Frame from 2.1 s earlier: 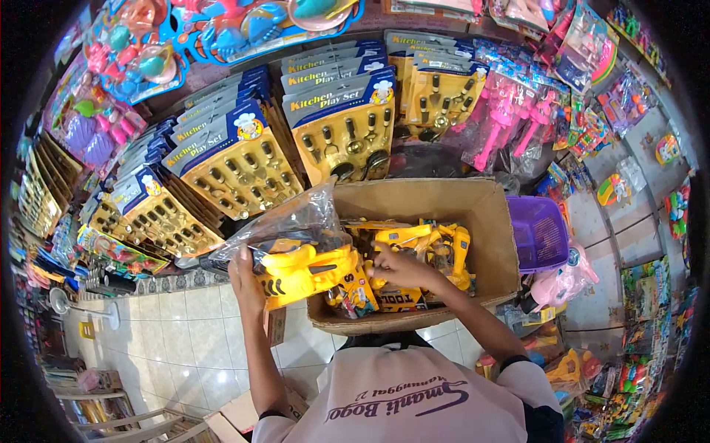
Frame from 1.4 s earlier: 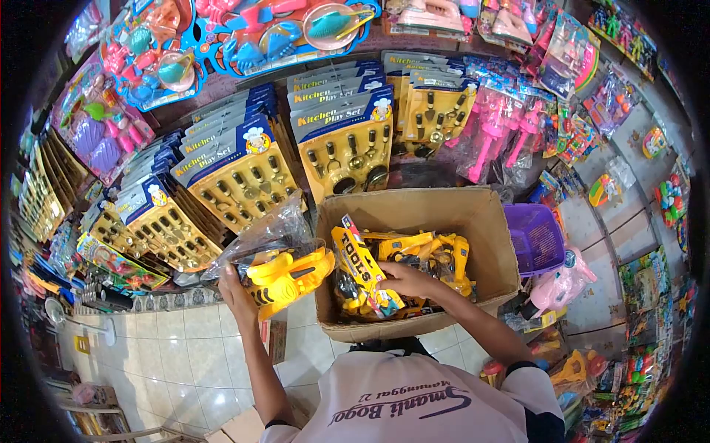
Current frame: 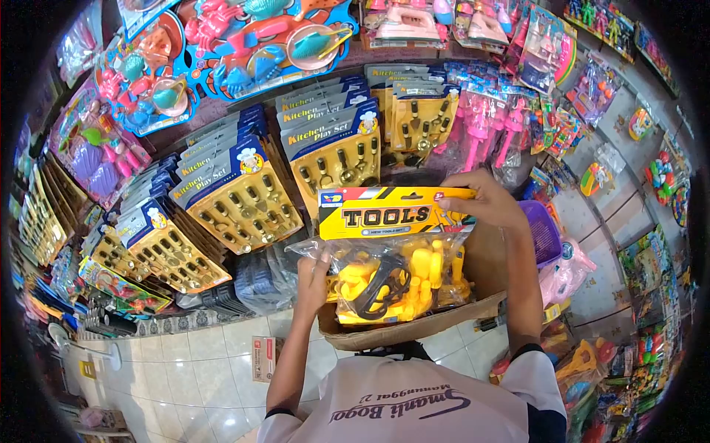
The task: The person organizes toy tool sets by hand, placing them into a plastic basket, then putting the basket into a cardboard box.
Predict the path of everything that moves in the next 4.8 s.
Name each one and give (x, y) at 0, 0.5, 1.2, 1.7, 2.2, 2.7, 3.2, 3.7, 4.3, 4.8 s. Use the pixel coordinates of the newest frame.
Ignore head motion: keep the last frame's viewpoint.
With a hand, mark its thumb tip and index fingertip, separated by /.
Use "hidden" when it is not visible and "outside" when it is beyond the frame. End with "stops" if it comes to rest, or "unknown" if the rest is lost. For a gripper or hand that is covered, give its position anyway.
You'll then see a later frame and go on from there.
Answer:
bagged yellow toy tool set with mask: (346, 277) (334, 280) (344, 266) (427, 261) (537, 262) (553, 230) (543, 214) (530, 210) (512, 240) (493, 256)
bagged yellow toy tool set with black goggles: (394, 257) (373, 260) (385, 255) (465, 253) (563, 261) (576, 241) (562, 220) (555, 216) (535, 235) (536, 232)
left hand: (322, 256)/(324, 248) (330, 261)/(331, 260) (323, 244)/(326, 242) (402, 233)/(399, 233) (522, 240)/(508, 236) (552, 219)/(537, 206) (549, 200)/(543, 193) (533, 191)/(528, 189) (502, 233)/(497, 230) (489, 243)/(472, 244)
right hand: (441, 204)/(439, 201) (404, 202)/(405, 202) (456, 220)/(440, 210) (494, 268)/(500, 228) (582, 267)/(583, 240) (589, 252)/(584, 236) (572, 223)/(565, 218) (563, 219)/(557, 217) (551, 229)/(544, 225) (546, 231)/(543, 218)

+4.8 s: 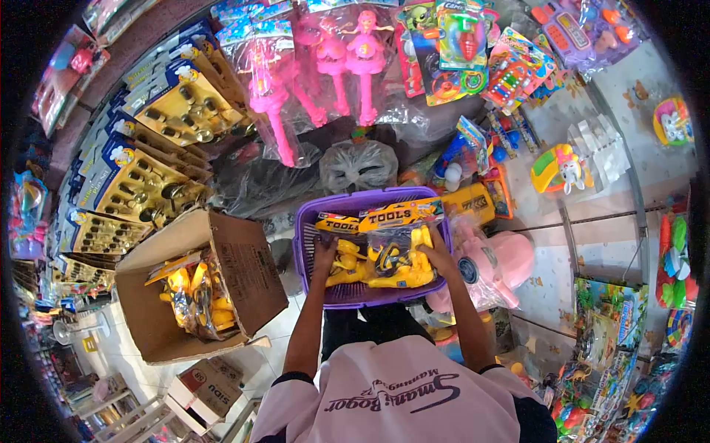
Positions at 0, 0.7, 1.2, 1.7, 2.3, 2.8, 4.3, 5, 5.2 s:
bagged yellow toy tool set with black goggles: (399, 246) (397, 240) (390, 242) (384, 243) (382, 244) (383, 244) (380, 243) (386, 246) (386, 246)
left hand: (337, 240)/(321, 234) (358, 279)/(343, 242) (356, 281)/(348, 244) (362, 280)/(366, 255) (360, 281)/(362, 255) (351, 272)/(360, 258) (364, 266)/(351, 237) (366, 290)/(362, 277) (350, 327)/(353, 319)
right hand: (417, 249)/(426, 221) (412, 245)/(418, 222) (404, 239)/(409, 222) (390, 257)/(400, 229) (383, 280)/(380, 247) (386, 283)/(380, 247) (374, 272)/(378, 234) (378, 277)/(384, 262) (381, 295)/(381, 289)

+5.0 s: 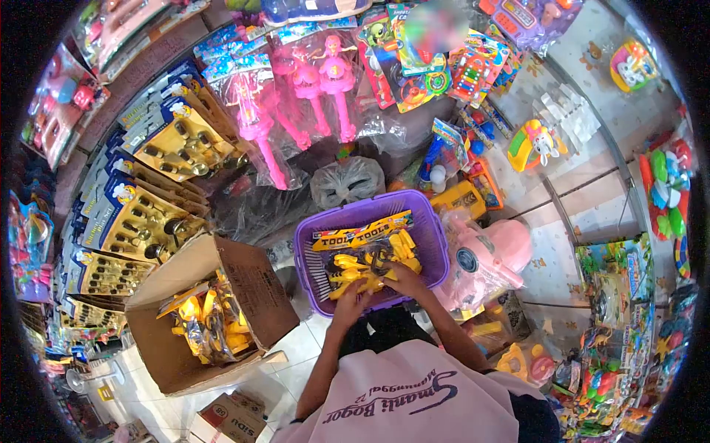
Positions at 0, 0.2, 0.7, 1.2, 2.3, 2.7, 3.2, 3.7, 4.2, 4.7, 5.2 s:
bagged yellow toy tool set with saw: hidden hidden hidden hidden (202, 343) (202, 343) (202, 343) (202, 347) (180, 358) (164, 366) (149, 362)
left hand: (371, 292)/(366, 281) (362, 328)/(363, 320) (334, 354)/(331, 351) (326, 360)/(325, 357) (238, 376)/(239, 372) (179, 354)/(181, 352) (127, 348)/(128, 341) (182, 363)/(190, 345) (165, 380)/(168, 351) (128, 365)/(147, 358) (126, 376)/(120, 351)
right hand: (381, 280)/(385, 266) (387, 295)/(386, 290) (404, 353)/(400, 353) (385, 375)/(386, 374) (294, 385)/(294, 382) (256, 388)/(256, 382) (167, 372)/(169, 363) (208, 361)/(208, 345) (171, 369)/(168, 358) (153, 380)/(151, 374) (150, 385)/(146, 378)

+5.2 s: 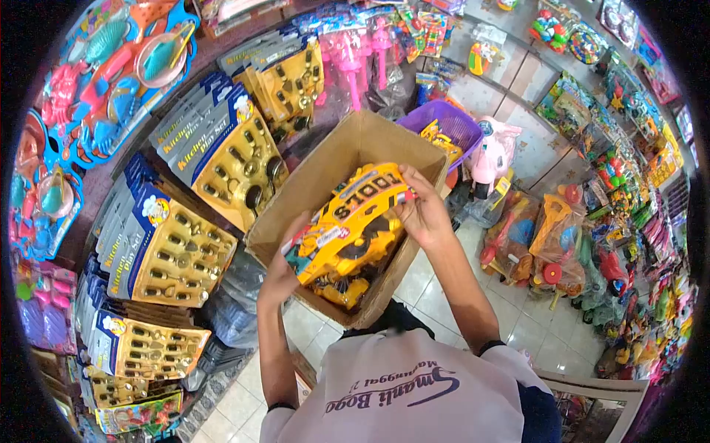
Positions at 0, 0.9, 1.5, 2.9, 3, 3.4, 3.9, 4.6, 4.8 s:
bagged yellow toy tool set with saw: (348, 227) (298, 217) (300, 213) (327, 180) (340, 170) (373, 155) (462, 135) (482, 146) (466, 130)
bagged yellow toy tool set with blower and mask: (378, 195) (378, 205) (378, 204) (443, 178) (429, 187) (435, 187) (491, 173) (496, 176) (485, 161)
left hand: (320, 264)/(305, 217) (241, 212)/(255, 215) (242, 203)/(260, 220) (271, 193)/(284, 196) (297, 190)/(311, 189) (376, 191)/(363, 163) (493, 153)/(483, 144) (515, 156)/(506, 148) (495, 137)/(489, 134)
right hand: (410, 174)/(401, 169) (373, 192)/(366, 194) (379, 221)/(376, 198) (505, 178)/(493, 169) (499, 187)/(484, 172) (507, 206)/(496, 185) (558, 186)/(549, 176) (551, 188)/(546, 179) (540, 188)/(537, 176)

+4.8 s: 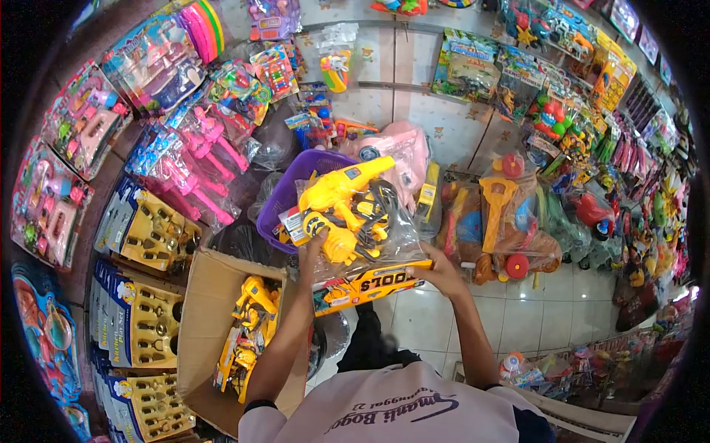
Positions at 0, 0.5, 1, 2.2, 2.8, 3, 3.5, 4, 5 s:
bagged yellow toy tool set with saw: (297, 225) (256, 173) (257, 165) (264, 173) (264, 179) (265, 180) (266, 182) (280, 174) (314, 180)
bagged yellow toy tool set with blower and mask: (355, 227) (287, 156) (280, 139) (316, 180) (316, 184) (311, 176) (315, 178) (301, 151) (301, 151)
left hand: (321, 232)/(320, 222) (278, 177)/(277, 171) (253, 166)/(269, 167) (236, 176)/(244, 179) (235, 184)/(241, 186) (235, 183)/(239, 186) (235, 188)/(240, 188) (248, 184)/(258, 180) (296, 190)/(301, 164)
right hand: (408, 271)/(405, 248) (325, 167)/(330, 151) (309, 142)/(309, 138) (323, 181)/(322, 186) (334, 185)/(333, 174) (322, 190)/(313, 172) (318, 200)/(311, 189) (302, 168)/(297, 163) (319, 161)/(323, 169)

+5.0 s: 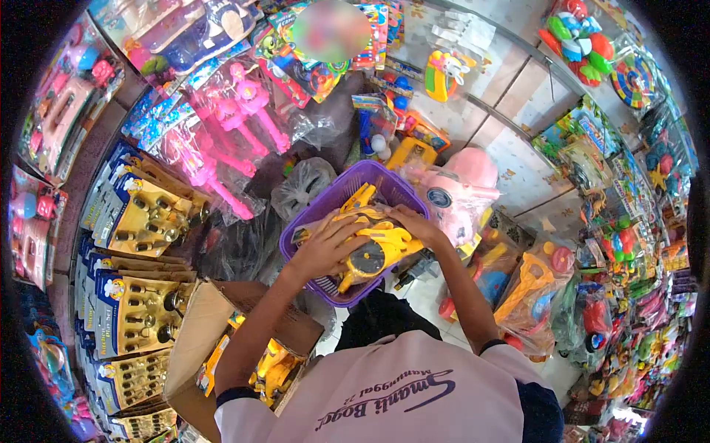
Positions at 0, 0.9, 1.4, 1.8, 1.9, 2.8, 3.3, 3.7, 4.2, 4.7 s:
bagged yellow toy tool set with saw: (372, 246) (347, 218) (343, 245) (347, 245) (348, 242) (356, 238) stops
left hand: (347, 262)/(366, 236) (324, 208)/(314, 201) (324, 249)/(315, 249) (326, 252)/(308, 252) (330, 245)/(307, 240) (344, 241)/(330, 225) (344, 245)/(315, 232) (342, 250)/(311, 235) (344, 255)/(314, 241) unknown
right hand: (386, 213)/(385, 214) (371, 207)/(364, 207) (351, 244)/(348, 230) (355, 243)/(354, 228) (357, 236)/(357, 224) (373, 250)/(370, 242) (374, 251)/(375, 244) (372, 251)/(388, 251) (368, 237)/(365, 207) (367, 238)/(367, 202)

